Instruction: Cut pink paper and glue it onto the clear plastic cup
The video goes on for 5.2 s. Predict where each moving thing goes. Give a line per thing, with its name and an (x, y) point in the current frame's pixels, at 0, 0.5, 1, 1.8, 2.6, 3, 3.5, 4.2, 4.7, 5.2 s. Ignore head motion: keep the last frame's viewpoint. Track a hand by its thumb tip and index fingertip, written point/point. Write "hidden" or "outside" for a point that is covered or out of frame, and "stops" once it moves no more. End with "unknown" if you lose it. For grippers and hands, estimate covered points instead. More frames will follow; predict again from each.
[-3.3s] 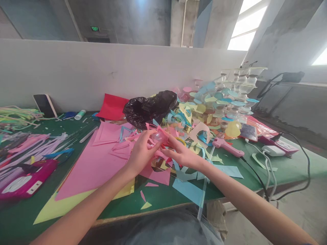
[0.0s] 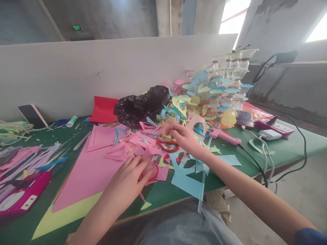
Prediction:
clear plastic cup with pink paper: (151, 170) (150, 169) (141, 153) (138, 124) (134, 123) (135, 125) stops
scissors with red and yellow handles: (166, 143) (166, 143) (164, 142) (170, 125) (163, 137) stops
left hand: (150, 168)/(154, 157) (154, 170)/(148, 168) (142, 159)/(138, 147) (140, 128)/(137, 120) (136, 125)/(129, 125) (139, 126)/(131, 128) (140, 127)/(131, 128) (142, 128)/(131, 131) (140, 127)/(131, 130) (140, 128)/(133, 126)
right hand: (173, 131)/(168, 136) (172, 132)/(168, 137) (164, 142)/(169, 138) (166, 124)/(172, 133) (156, 145)/(166, 140) (156, 144)/(166, 141) (157, 141)/(167, 142) stops

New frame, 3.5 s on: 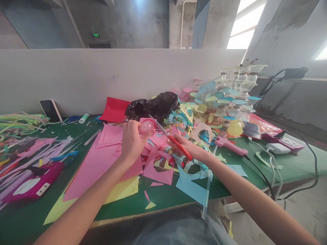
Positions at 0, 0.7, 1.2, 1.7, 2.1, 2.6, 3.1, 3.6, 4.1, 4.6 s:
left hand: (150, 128)/(142, 129) (152, 129)/(142, 131) (150, 129)/(142, 131) (150, 130)/(144, 127) (150, 130)/(145, 123) (152, 131)/(147, 125) (151, 132)/(148, 122) (154, 135)/(152, 124) stops

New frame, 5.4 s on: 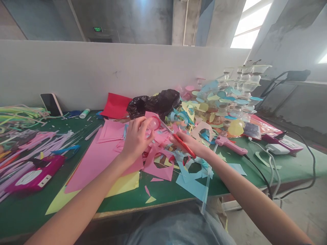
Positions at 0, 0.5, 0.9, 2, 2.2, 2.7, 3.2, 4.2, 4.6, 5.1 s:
left hand: (152, 130)/(154, 120) (153, 131)/(154, 120) (151, 130)/(155, 119) (149, 131)/(156, 120) (148, 131)/(156, 119) (152, 130)/(157, 122) (152, 131)/(157, 123) (152, 131)/(157, 122) (149, 130)/(157, 123) (149, 130)/(158, 125)

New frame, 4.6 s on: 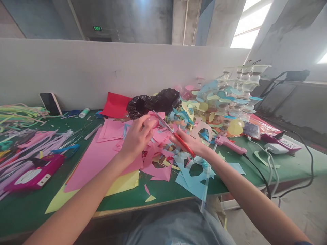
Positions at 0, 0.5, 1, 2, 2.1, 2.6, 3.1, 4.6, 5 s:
clear plastic cup with pink paper: (153, 121) (153, 121) (154, 121) (154, 124) (154, 123) (153, 123) (152, 122) (143, 129) (147, 131)
scissors with red and yellow handles: (175, 135) (175, 136) (175, 135) (175, 135) (176, 136) (176, 136) (177, 132) (168, 137) (169, 136)
left hand: (149, 130)/(156, 122) (149, 130)/(158, 125) (149, 130)/(158, 124) (149, 132)/(159, 129) (149, 133)/(159, 131) (147, 131)/(157, 131) (150, 131)/(156, 129) (144, 127)/(150, 121) (152, 132)/(154, 123)
right hand: (168, 140)/(180, 141) (167, 139)/(179, 142) (167, 139)/(179, 142) (167, 140)/(179, 143) (167, 140)/(179, 143) (168, 137)/(180, 144) (169, 134)/(182, 142) (169, 143)/(173, 136) (172, 143)/(175, 135)

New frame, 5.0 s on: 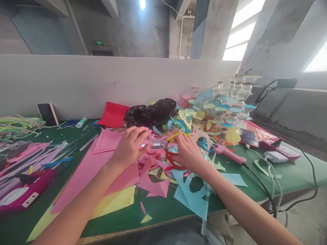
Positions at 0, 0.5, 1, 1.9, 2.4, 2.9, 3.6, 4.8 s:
clear plastic cup with pink paper: (144, 142) (145, 142) (142, 140) (134, 141) (134, 141) (135, 142) (149, 148) (149, 148)
left hand: (150, 142)/(152, 133) (148, 142)/(150, 142) (146, 138)/(147, 140) (139, 132)/(136, 137) (138, 133)/(137, 133) (138, 135)/(140, 135) (148, 141)/(150, 144) (141, 136)/(141, 143)

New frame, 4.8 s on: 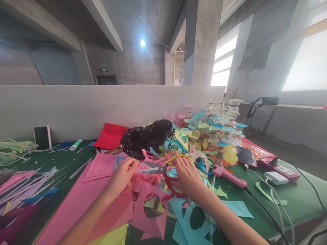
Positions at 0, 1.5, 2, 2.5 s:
left hand: (139, 161)/(139, 167) (132, 164)/(138, 166) (109, 167)/(104, 164) (136, 163)/(136, 157)
right hand: (172, 177)/(172, 167) (171, 176)/(174, 167) (169, 176)/(174, 166) (171, 172)/(178, 170)

